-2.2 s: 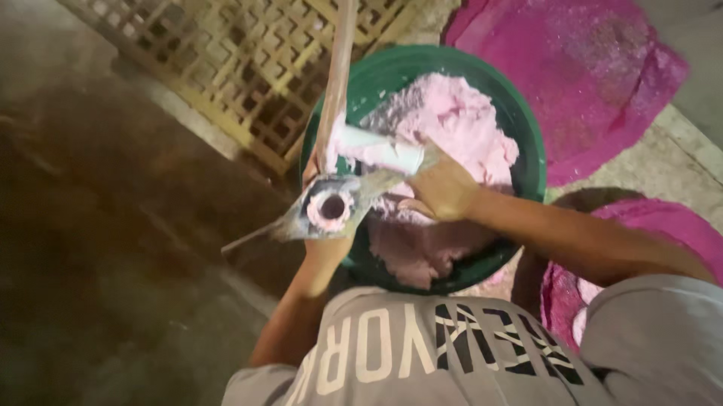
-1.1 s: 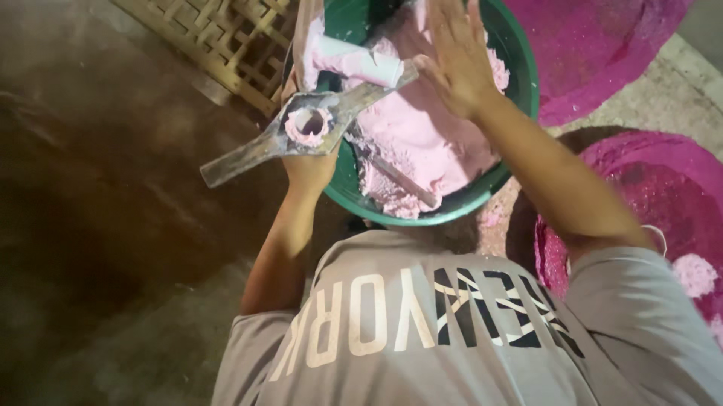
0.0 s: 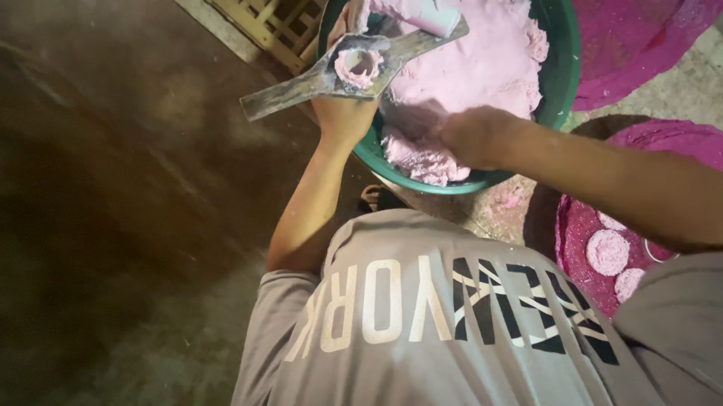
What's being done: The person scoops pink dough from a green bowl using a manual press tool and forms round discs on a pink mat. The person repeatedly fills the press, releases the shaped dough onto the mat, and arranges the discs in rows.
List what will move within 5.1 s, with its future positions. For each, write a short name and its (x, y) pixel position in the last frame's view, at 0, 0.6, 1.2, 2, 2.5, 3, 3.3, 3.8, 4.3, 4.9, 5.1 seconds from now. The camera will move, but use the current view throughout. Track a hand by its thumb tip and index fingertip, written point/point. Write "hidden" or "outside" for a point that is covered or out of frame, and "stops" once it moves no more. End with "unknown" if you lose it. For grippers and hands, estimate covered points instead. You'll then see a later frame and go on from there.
press base with brass barrel: (357, 67) (398, 107) (375, 116) (363, 72) (366, 53) (393, 109) (373, 107) (332, 70) (292, 20) (574, 220) (624, 262)
wooden press plunger: (395, 11) (454, 36) (453, 42) outside outside (467, 56) (440, 36) (359, 3) outside outside outside
metal knife: (412, 126) (520, 115) (500, 92) (435, 101) (423, 100) (541, 124) (459, 115) (464, 92) (397, 142) (414, 152) (420, 155)
left hand: (391, 67)/(355, 26) (430, 114)/(428, 71) (420, 111)/(416, 50) (405, 48)/outside (391, 53)/outside (416, 113)/(421, 44) (403, 110)/(393, 60) (378, 72)/(346, 20) (332, 45)/(324, 15) (578, 252)/(600, 232) (633, 287)/(652, 259)
right hand: (455, 142)/(435, 142) (555, 131)/(527, 117) (588, 124)/(559, 110) (454, 137)/(448, 84) (446, 135)/(443, 97) (454, 136)/(452, 120) (525, 134)/(517, 120) (533, 117)/(513, 100) (435, 177)/(412, 140) outside (722, 393)/outside

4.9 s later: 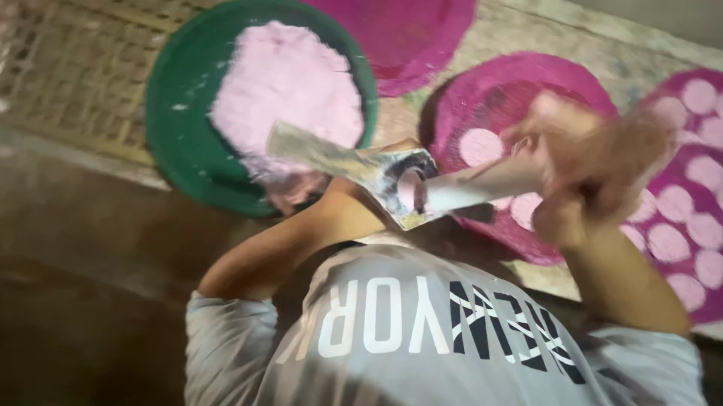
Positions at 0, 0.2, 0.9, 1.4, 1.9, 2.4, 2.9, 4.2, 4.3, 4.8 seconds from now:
press base with brass barrel: (398, 183) (462, 195) (639, 145) (687, 178) (608, 146) (504, 151) (529, 159) (492, 130) (496, 133) (505, 123)
wooden press plunger: (531, 169) (575, 237) (692, 190) outside (662, 182) (563, 151) (594, 148) (528, 128) (532, 132) (539, 119)
white ring mold: (535, 157) (535, 157) (546, 135) (508, 102) (495, 137) stops
round pink mesh mat stack: (520, 152) (520, 152) (520, 152) (520, 152) (507, 139) (550, 123) stops
left hand: (413, 209)/(425, 182) (477, 212)/(482, 181) (554, 134)/(577, 104) (482, 98)/(475, 89) (424, 122)/(429, 116) (452, 88)/(479, 81) (512, 73)/(535, 54) (456, 52)/(475, 63) (468, 58)/(481, 67) (470, 40)/(488, 53)
right hand: (549, 197)/(632, 124) (536, 280)/(605, 263) (636, 243)/(620, 185) (648, 253)/(653, 205) (609, 227)/(598, 189) (596, 190)/(529, 186) (623, 194)/(582, 209) (551, 153)/(536, 185) (559, 153)/(548, 195) (556, 141)/(547, 174)

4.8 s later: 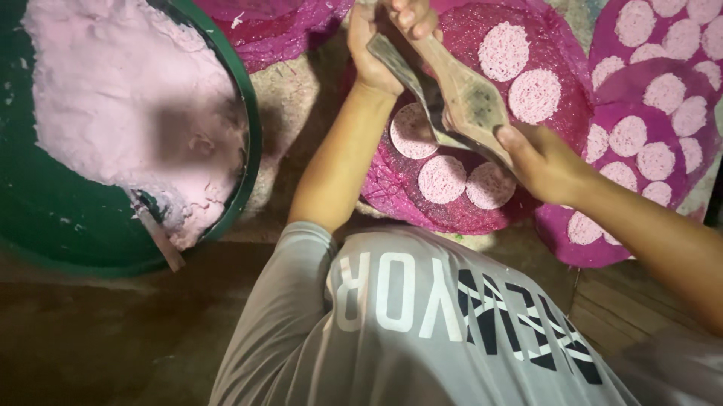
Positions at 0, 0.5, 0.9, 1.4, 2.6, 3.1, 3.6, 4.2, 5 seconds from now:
press base with brass barrel: (432, 111) (535, 130) (615, 174) (620, 193) (496, 115) (475, 120) (484, 115) (604, 155) (622, 196)
wooden press plunger: (474, 104) (598, 158) (654, 219) (659, 235) (528, 97) (507, 111) (514, 98) (641, 173) (652, 213)
white ring mold: (416, 131) (422, 134) (446, 122) (477, 123) (484, 122) (484, 122) (484, 122) (488, 133) (490, 138)
left hand: outside/(393, 11) (412, 162)/(419, 87) (430, 155)/(438, 90) (464, 154)/(486, 84) outside/(451, 17) outside/(440, 29) outside/(448, 15) (442, 141)/(469, 120) (461, 167)/(492, 96)
right hand: (498, 130)/(491, 158) (601, 213)/(538, 189) (650, 256)/(603, 226) (646, 279)/(598, 234) (552, 119)/(549, 143) (533, 125)/(529, 168) (532, 114)/(528, 140) (636, 224)/(581, 195) (626, 254)/(594, 223)

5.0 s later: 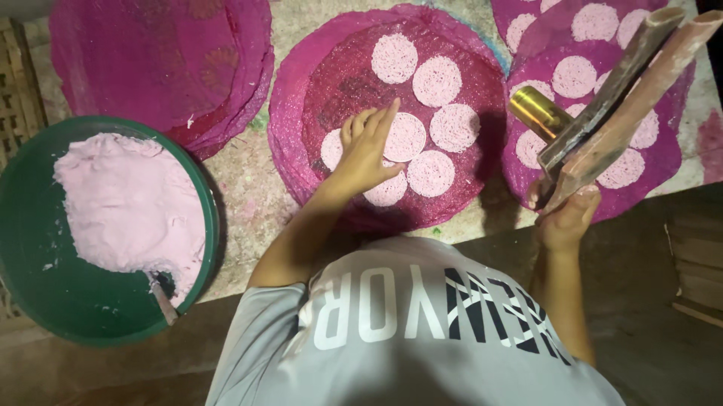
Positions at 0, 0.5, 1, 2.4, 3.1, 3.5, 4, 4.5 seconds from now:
press base with brass barrel: (568, 135) (557, 131) (527, 129) (535, 122) outside outside outside (7, 382)
wooden press plunger: (608, 141) (595, 140) (560, 137) (568, 131) outside outside outside outside
metal knife: (163, 299) (163, 299) (163, 299) (163, 299) (163, 299) (169, 307) (176, 317) hidden
white ring mold: (401, 136) (354, 91) (403, 119) (350, 80) (331, 104) stops
left hand: (404, 169)/(394, 99) (365, 125)/(335, 47) (407, 150)/(405, 77) (373, 117)/(329, 30) outside/(199, 382) outside (7, 404)/outside (31, 357)/(2, 363)
right hand: (592, 195)/(560, 173) (584, 194)/(549, 174) (562, 188)/(525, 169) (556, 183)/(526, 173) outside/(292, 386) outside (70, 385)/(65, 365) (95, 324)/(80, 320)

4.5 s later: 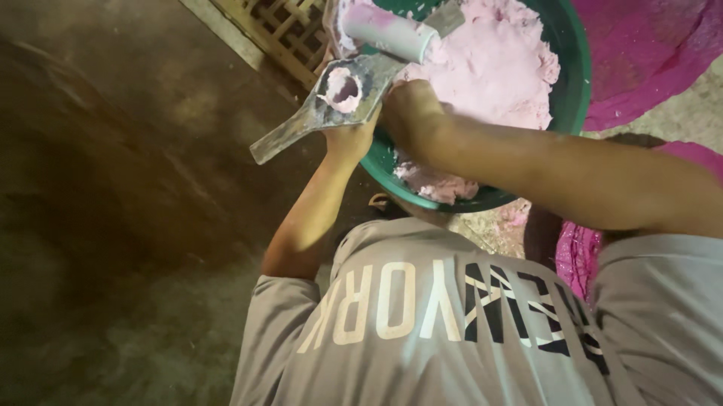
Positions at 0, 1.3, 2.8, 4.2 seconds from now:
press base with brass barrel: (342, 90) (423, 140) (391, 85) (662, 277)
wooden press plunger: (367, 25) (492, 72) outside (711, 311)
metal knife: hidden (514, 122) (455, 114) (435, 164)
left hand: (373, 98)/(363, 79) (452, 135)/(447, 88) (421, 74)/(383, 3) (666, 311)/(678, 292)
right hand: (396, 126)/(383, 109) (564, 131)/(549, 122) (475, 137)/(474, 103) (700, 380)/(663, 303)

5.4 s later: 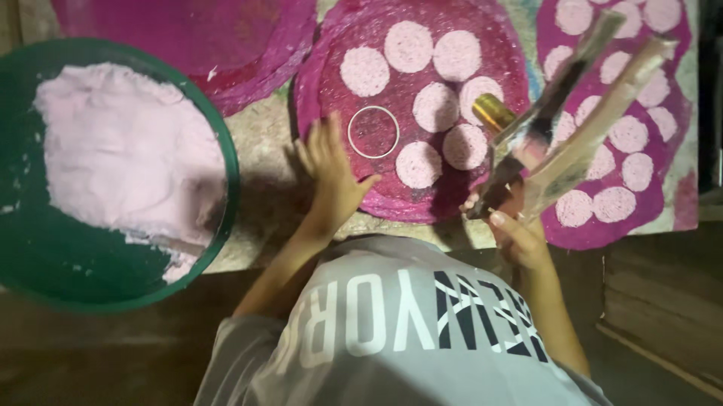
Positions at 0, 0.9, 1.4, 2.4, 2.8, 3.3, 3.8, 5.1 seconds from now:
press base with brass barrel: (522, 133) (400, 140) (378, 135) (376, 110) (382, 107) (451, 90) (534, 143) (135, 52)
wooden press plunger: (571, 160) (435, 113) (404, 115) (402, 92) (413, 94) (488, 92) (571, 155) (95, 56)
white ring mold: (373, 132) (373, 132) (373, 132) (373, 132) (373, 132) (373, 132) (387, 153) (209, 273)
round pink mesh mat stack: (416, 107) (417, 122) stops
left hand: (378, 175)/(329, 118) (320, 36)/(352, 48) (304, 53)/(321, 68) (307, 18)/(329, 41) (317, 12)/(355, 24) (364, 132)/(356, 87) (398, 176)/(360, 114) (250, 251)/(212, 217)
right hand: (494, 221)/(492, 182) (483, 135)/(464, 169) (440, 136)/(455, 173) (439, 115)/(449, 147) (439, 118)/(435, 116) (495, 139)/(468, 141) (543, 199)/(513, 177) (326, 100)/(324, 62)

